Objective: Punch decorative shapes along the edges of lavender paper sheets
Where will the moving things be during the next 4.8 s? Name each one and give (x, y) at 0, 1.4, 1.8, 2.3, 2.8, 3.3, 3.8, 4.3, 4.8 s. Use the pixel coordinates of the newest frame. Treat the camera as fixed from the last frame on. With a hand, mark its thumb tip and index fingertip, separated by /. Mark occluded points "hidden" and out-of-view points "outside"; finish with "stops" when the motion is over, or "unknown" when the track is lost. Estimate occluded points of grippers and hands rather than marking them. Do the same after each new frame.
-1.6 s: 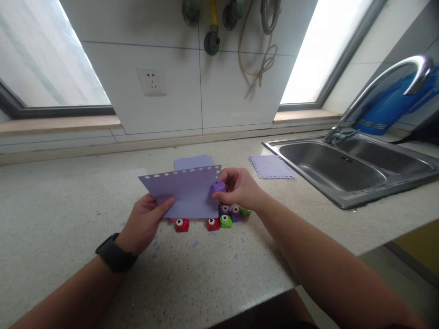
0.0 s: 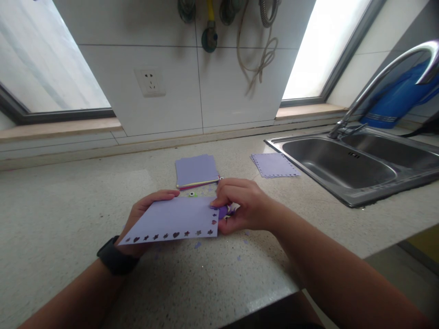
lavender paper sheet: (175, 219) (174, 175) (172, 175) (164, 172) (165, 172) (164, 173) (168, 172) (175, 180) (183, 186)
purple craft punch: (223, 213) (215, 187) (208, 193) (195, 220) (201, 225) stops
red craft punch: (183, 226) (183, 226) (183, 226) (183, 226) (183, 226) (183, 226) (183, 228) (184, 237) (185, 237)
left hand: (174, 215)/(174, 198) (164, 191)/(163, 184) (162, 190)/(161, 185) (157, 188)/(155, 182) (157, 188)/(156, 183) (158, 188)/(156, 183) (160, 189)/(153, 182) (163, 195)/(160, 186) (169, 197)/(166, 186)
right hand: (216, 218)/(221, 213) (216, 180)/(215, 188) (208, 186)/(210, 195) (193, 215)/(198, 216) (199, 226)/(207, 222) (181, 230)/(192, 219) (188, 232)/(189, 226) (190, 242)/(191, 232) (216, 173)/(211, 174)

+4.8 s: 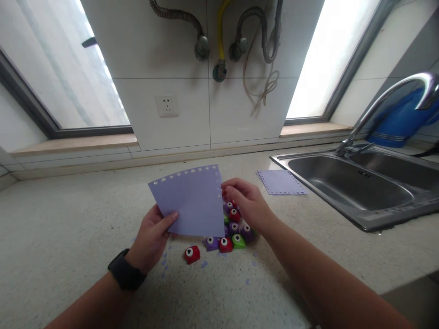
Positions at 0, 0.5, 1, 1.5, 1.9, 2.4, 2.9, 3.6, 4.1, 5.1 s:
lavender paper sheet: (192, 201) (196, 204) (182, 187) (179, 186) (180, 187) (184, 190) (186, 192) (184, 192) (186, 194) (188, 198)
red craft punch: (192, 254) (192, 254) (192, 254) (191, 255) (219, 192) (227, 181) (229, 181) (227, 179) (222, 186) (219, 195)
left hand: (179, 212)/(176, 200) (182, 213)/(178, 201) (172, 205)/(167, 196) (173, 204)/(170, 195) (173, 204)/(172, 195) (175, 206)/(173, 197) stops
right hand: (224, 190)/(219, 191) (229, 182)/(229, 187) (229, 189)/(230, 191) (192, 260)/(191, 252) (216, 203)/(219, 192) (225, 187)/(227, 173) (225, 188)/(233, 176) (233, 179)/(237, 177) (225, 185)/(231, 181) (217, 199)/(216, 189)

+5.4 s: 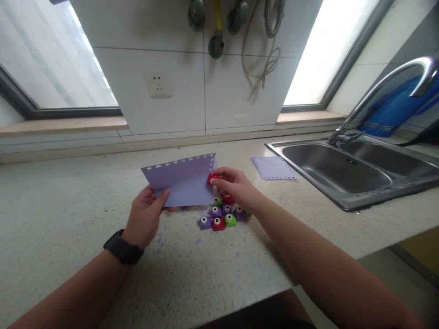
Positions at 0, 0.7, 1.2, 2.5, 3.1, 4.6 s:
right hand: (211, 181)/(211, 177) (209, 191)/(210, 182) (209, 190)/(210, 184) stops

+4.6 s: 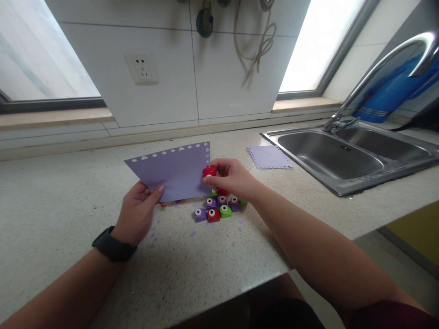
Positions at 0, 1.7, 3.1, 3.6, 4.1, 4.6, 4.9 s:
lavender paper sheet: (174, 173) (165, 197) hidden (177, 172) stops
red craft punch: (209, 174) (214, 190) (211, 181) (211, 175) (211, 176) (210, 171) (210, 172)
right hand: (202, 181)/(205, 177) (206, 200)/(208, 190) (205, 196)/(204, 180) (206, 182)/(207, 176) (205, 184)/(207, 177) (207, 174)/(207, 169) (206, 177)/(207, 174)

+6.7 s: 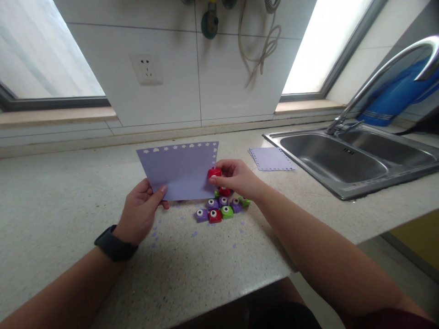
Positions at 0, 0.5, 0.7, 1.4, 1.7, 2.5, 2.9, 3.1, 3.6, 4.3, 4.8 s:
lavender paper sheet: (180, 172) (181, 173) (180, 174) (179, 174) (164, 181) (166, 203) (169, 177) (172, 172) (173, 166) (165, 163) (161, 161)
red craft punch: (214, 175) (217, 176) (217, 177) (217, 179) (217, 186) (212, 188) (215, 177) (216, 174) (216, 167) (211, 181) (209, 186)
left hand: (168, 189)/(166, 181) (169, 189)/(166, 184) (169, 189)/(165, 185) (168, 190)/(164, 184) (168, 192)/(167, 185) (163, 196)/(165, 185) (164, 187)/(160, 184) (164, 186)/(160, 184) (162, 184)/(160, 178) (156, 179)/(153, 174) (152, 177)/(149, 172)
right hand: (208, 181)/(212, 178) (208, 183)/(216, 179) (209, 185)/(217, 179) (209, 187)/(219, 180) (210, 194)/(213, 187) (206, 200)/(200, 186) (209, 191)/(206, 172) (211, 184)/(208, 170) (213, 170)/(215, 162) (210, 178)/(209, 184) (210, 185)/(209, 189)

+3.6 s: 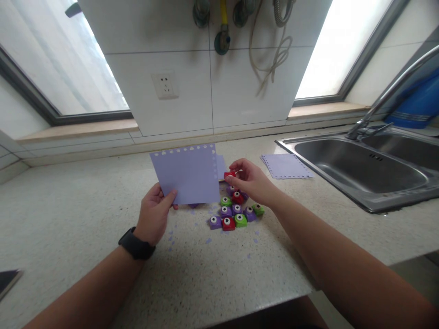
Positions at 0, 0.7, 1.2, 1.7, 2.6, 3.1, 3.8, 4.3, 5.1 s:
lavender paper sheet: (188, 174) (181, 171) (177, 168) (173, 171) (178, 152) (176, 155) (181, 155) (184, 157) (180, 156)
red craft punch: (230, 175) (224, 188) (222, 194) hidden hidden hidden hidden hidden (225, 194)
purple craft punch: (193, 206) (193, 206) (193, 206) (193, 206) (193, 206) (192, 201) (200, 206) (200, 203) (228, 169)
left hand: (179, 191)/(176, 185) (173, 186)/(170, 181) (169, 184)/(166, 179) (164, 185)/(161, 182) (174, 168)/(168, 165) (172, 171)/(168, 168) (174, 171)/(172, 168) (175, 171)/(174, 169) (173, 172)/(170, 169)
right hand: (226, 178)/(228, 170) (223, 185)/(222, 191) (223, 192)/(222, 196) (211, 196)/(216, 199) (216, 199)/(213, 198) (197, 213)/(189, 199) (200, 209)/(199, 203) (198, 203)/(197, 203) (231, 163)/(230, 163)

